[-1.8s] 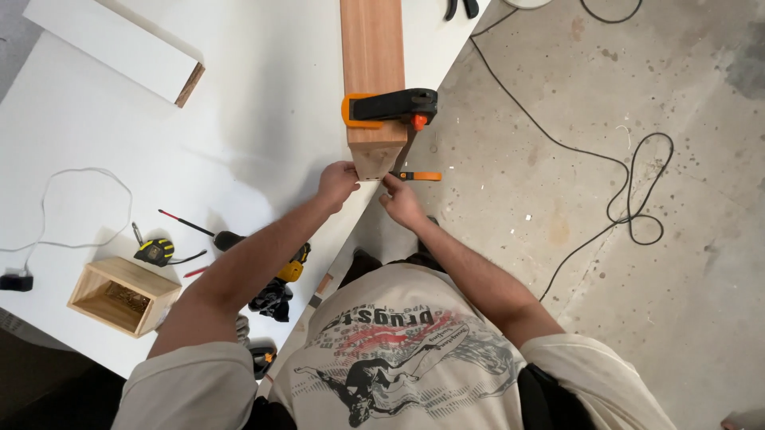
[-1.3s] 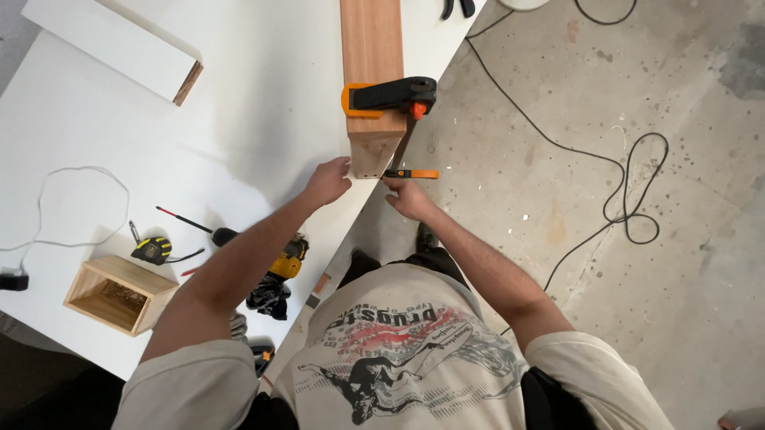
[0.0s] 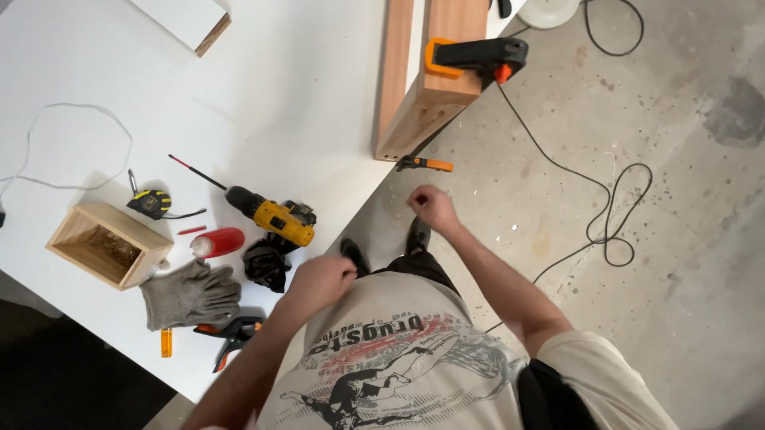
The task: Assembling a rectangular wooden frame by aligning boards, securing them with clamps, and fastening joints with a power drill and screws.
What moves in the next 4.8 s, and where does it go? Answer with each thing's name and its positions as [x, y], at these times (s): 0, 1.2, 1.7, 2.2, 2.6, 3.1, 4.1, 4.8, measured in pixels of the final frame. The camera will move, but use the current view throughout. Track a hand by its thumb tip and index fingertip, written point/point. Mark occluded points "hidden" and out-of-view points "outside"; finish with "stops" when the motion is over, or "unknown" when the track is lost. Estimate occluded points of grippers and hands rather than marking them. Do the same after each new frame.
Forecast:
black and orange bar clamp: [478, 56] [476, 64] [478, 62] [476, 75] [479, 61] [453, 87] [464, 71] [450, 87]
left hand: [355, 277]/[353, 280] [378, 161]/[382, 139] [380, 166]/[391, 137] [380, 164]/[393, 132] [379, 164]/[391, 136] [382, 163]/[386, 142] [385, 161]/[380, 151] [388, 157]/[384, 141]
right hand: [410, 201]/[409, 199] [400, 163]/[400, 149] [398, 164]/[402, 151] [420, 132]/[409, 138] [398, 165]/[405, 157] [416, 177]/[418, 163] [391, 165]/[397, 140] [415, 171]/[429, 169]

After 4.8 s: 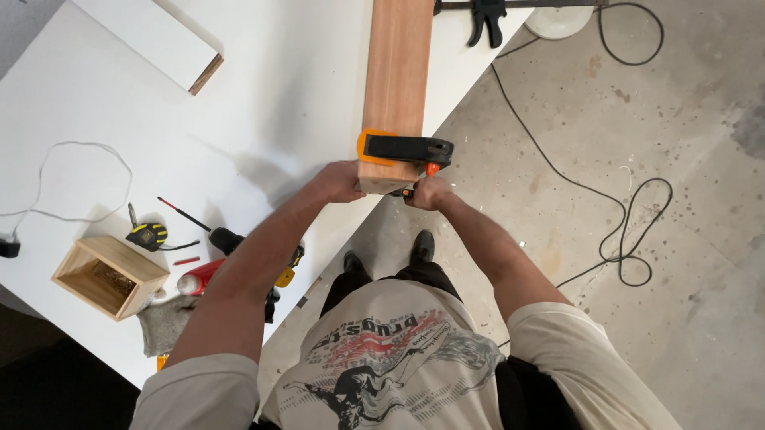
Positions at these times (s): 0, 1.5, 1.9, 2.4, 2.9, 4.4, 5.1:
yellow cordless drill: [227, 241] [227, 241] [227, 241] [227, 241] [247, 272] [446, 384] [416, 385]
black crumpled rag: [270, 303] [270, 303] [270, 303] [252, 293] [231, 301] stops
black and orange bar clamp: [406, 149] [401, 143] [391, 137] stops
small screw: hidden hidden hidden hidden hidden [318, 290] [349, 238]
left hand: [368, 196]/[365, 179] [374, 194]/[369, 173] [350, 293]/[340, 278] [254, 299]/[256, 299] [116, 285]/[124, 294] [309, 285]/[304, 277] [354, 236]/[351, 231]
right hand: [403, 202]/[419, 198] [404, 204]/[420, 193] [407, 224]/[411, 209] [276, 295]/[271, 292] [284, 284]/[296, 249] [413, 363]/[416, 362] [443, 347]/[459, 372]

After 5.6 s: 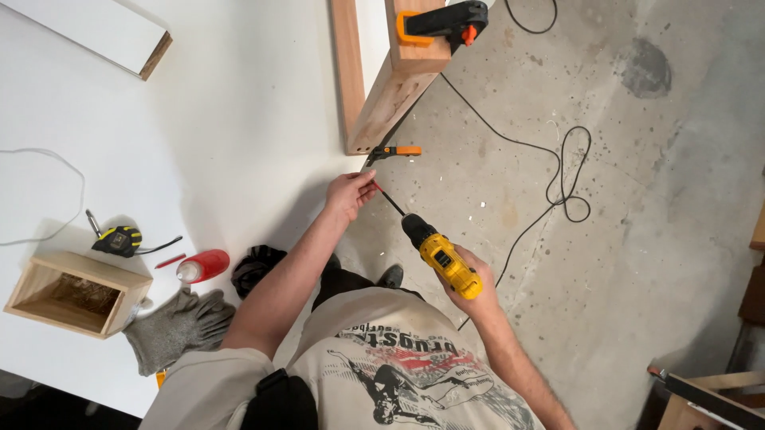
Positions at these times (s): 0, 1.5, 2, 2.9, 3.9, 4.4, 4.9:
yellow cordless drill: [441, 257] [398, 167] [392, 171] stops
left hand: [373, 170]/[367, 176] [358, 149]/[359, 120] [358, 150]/[357, 138] [360, 151]/[357, 140] stops
right hand: [435, 267]/[445, 249] [409, 190]/[418, 184] [405, 181]/[414, 179] [408, 180]/[411, 171] stops

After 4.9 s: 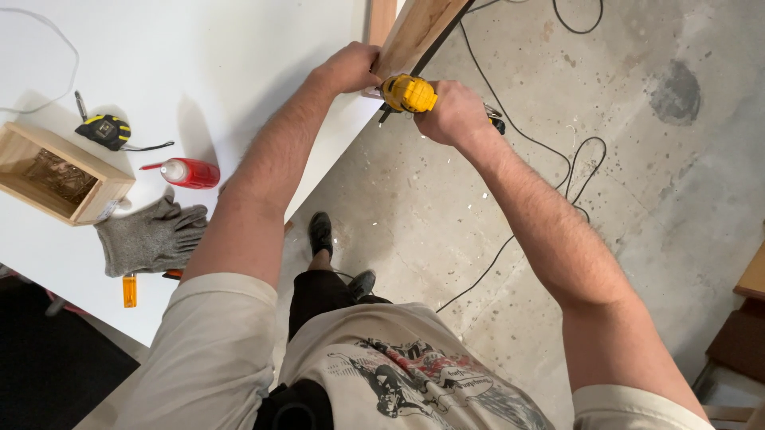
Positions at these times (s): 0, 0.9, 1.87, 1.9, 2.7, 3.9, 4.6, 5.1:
yellow cordless drill: [408, 94] [407, 92] [409, 103] [408, 108] [421, 115] [512, 223] [528, 234] [459, 195]
small screw: hidden hidden hidden hidden hidden [378, 136] [387, 162] [398, 115]
left hand: [376, 84]/[377, 76] [377, 82]/[377, 75] [358, 86]/[361, 86] [355, 86]/[355, 93] [93, 183]/[97, 185] [379, 143]/[377, 129] [385, 168]/[390, 160] [399, 112]/[401, 117]
right hand: [426, 112]/[427, 110] [427, 109]/[426, 107] [431, 121]/[431, 116] [433, 123]/[433, 117] [437, 138]/[435, 107] [488, 231]/[476, 221] [502, 244]/[505, 259] [451, 208]/[461, 189]

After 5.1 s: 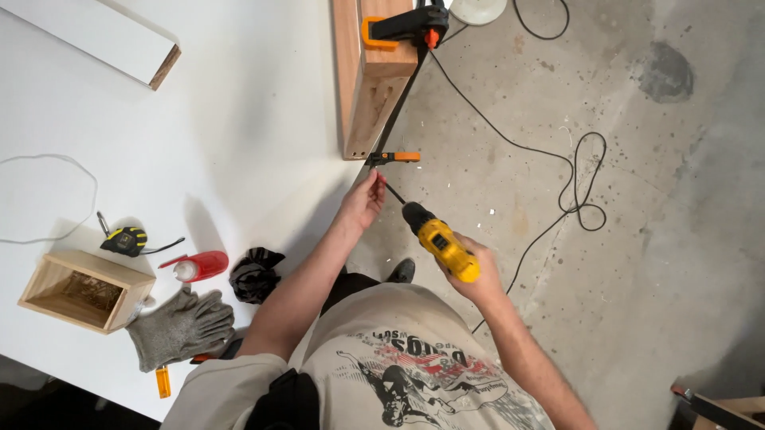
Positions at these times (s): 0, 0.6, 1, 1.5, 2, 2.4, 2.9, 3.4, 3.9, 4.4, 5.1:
yellow cordless drill: [441, 244] [415, 210] [401, 182] [399, 152] [402, 146] [397, 153] stops
small screw: [377, 173] [369, 160] [367, 157] hidden hidden hidden hidden hidden hidden hidden hidden
left hand: [377, 170]/[379, 174] [368, 161]/[373, 159] [365, 159]/[370, 158] [356, 152]/[355, 133] stops
right hand: [436, 258]/[442, 238] [420, 229]/[423, 207] [407, 201]/[413, 183] [406, 176]/[418, 176] [403, 169]/[420, 170] [403, 175]/[416, 166] [405, 175]/[411, 166] stops

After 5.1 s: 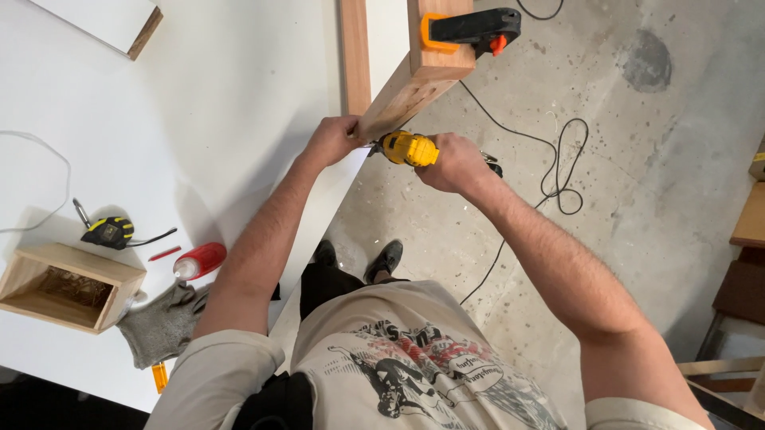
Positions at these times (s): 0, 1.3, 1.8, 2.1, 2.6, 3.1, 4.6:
yellow cordless drill: [409, 149] [390, 202] [252, 206] stops
black crumpled rag: hidden [262, 274] [267, 256] [298, 255] [382, 218] [346, 177] [399, 227]
left hand: [365, 143]/[362, 127] [308, 237]/[307, 226] [277, 272]/[259, 253] [297, 264]/[286, 251] [391, 220]/[380, 192] [488, 72]/outside [366, 129]/[374, 115]
right hand: [421, 172]/[426, 158] [397, 226]/[395, 217] [245, 227]/[240, 206] [302, 232]/[310, 224] [381, 192]/[379, 192] [356, 166]/[348, 155] [397, 217]/[398, 199]

